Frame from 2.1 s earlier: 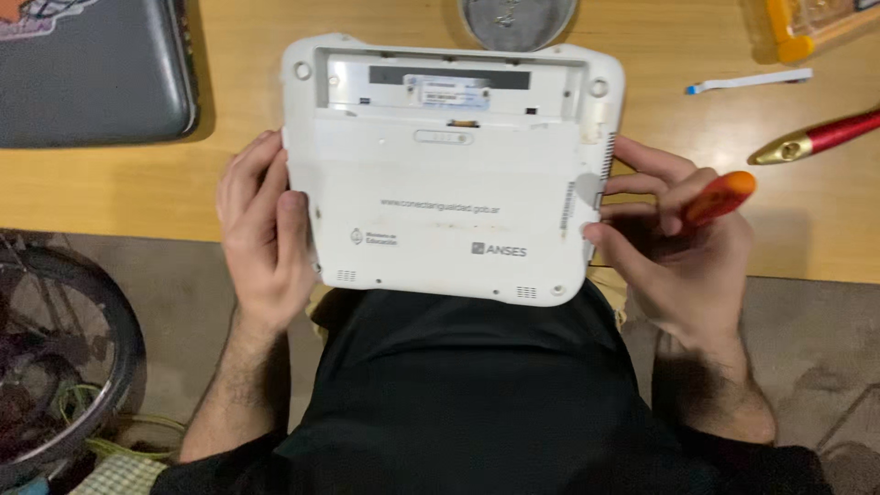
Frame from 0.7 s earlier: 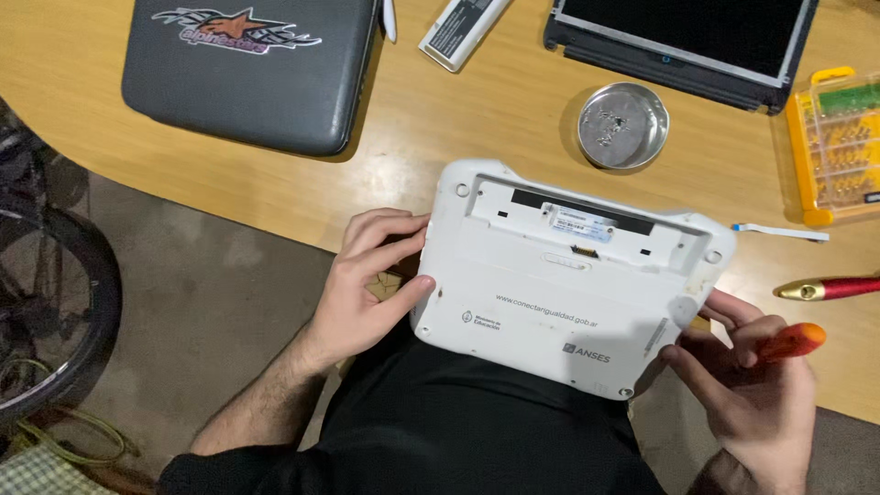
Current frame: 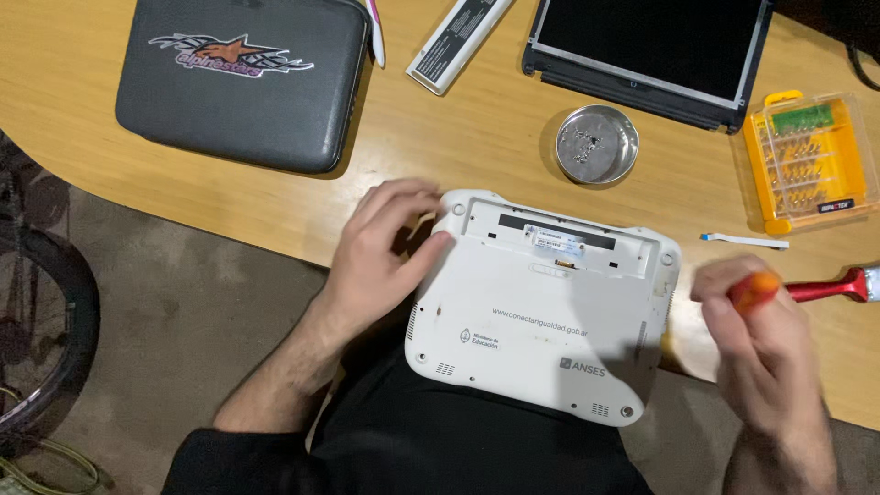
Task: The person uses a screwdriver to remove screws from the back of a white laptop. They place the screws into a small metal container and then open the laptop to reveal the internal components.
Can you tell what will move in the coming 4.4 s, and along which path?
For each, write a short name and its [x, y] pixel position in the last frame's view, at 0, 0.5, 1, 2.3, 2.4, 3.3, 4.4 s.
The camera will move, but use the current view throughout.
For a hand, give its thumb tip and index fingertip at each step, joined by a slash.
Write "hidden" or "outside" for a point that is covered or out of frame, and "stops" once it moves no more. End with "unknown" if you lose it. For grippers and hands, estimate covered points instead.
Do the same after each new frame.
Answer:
orange-handled screwdriver: [749, 294] [549, 230] [555, 246] [630, 254] [664, 258] [693, 278] [691, 284]
left hand: [447, 237]/[440, 208] [469, 218]/[481, 190] [478, 211]/[495, 192] [476, 217]/[503, 192] [472, 212]/[506, 192] [459, 217]/[519, 199] [480, 208]/[534, 209]
right hand: [719, 296]/[702, 308] [519, 240]/[521, 230] [521, 248]/[530, 245] [588, 266]/[599, 252] [622, 267]/[634, 255] [650, 286]/[671, 282] [652, 290]/[668, 287]

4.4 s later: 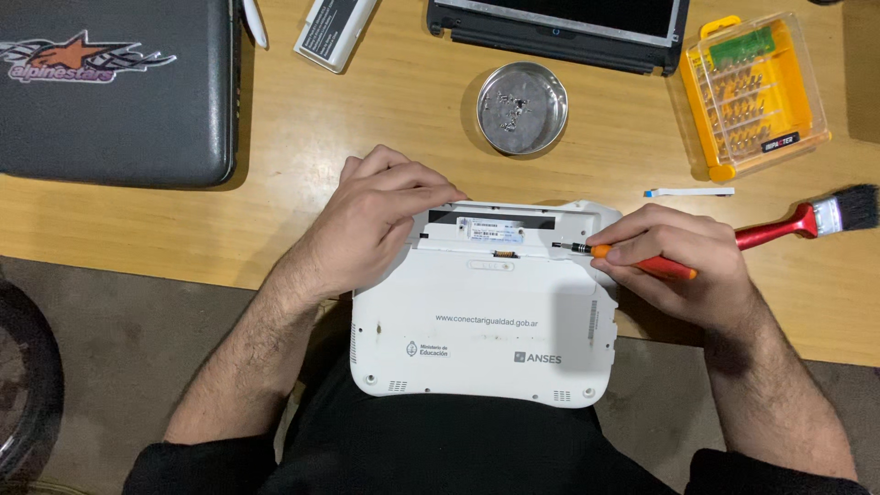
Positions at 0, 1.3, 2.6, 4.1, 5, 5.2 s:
white laptop: [487, 304] [563, 320] [455, 309] [482, 306] [499, 231] [496, 228]
orange-handled screwdriver: [633, 258] [800, 439] [622, 369] [663, 390] [645, 393] [643, 391]
left hand: [404, 203]/[462, 197] [508, 453]/[505, 303] [311, 298]/[334, 246] [347, 329]/[361, 216] [336, 78]/[324, 179] [335, 74]/[324, 175]
right hand: [595, 268]/[610, 264] [828, 423]/[723, 447] [546, 387]/[610, 383] [582, 401]/[644, 390] [581, 408]/[601, 360] [580, 411]/[601, 361]

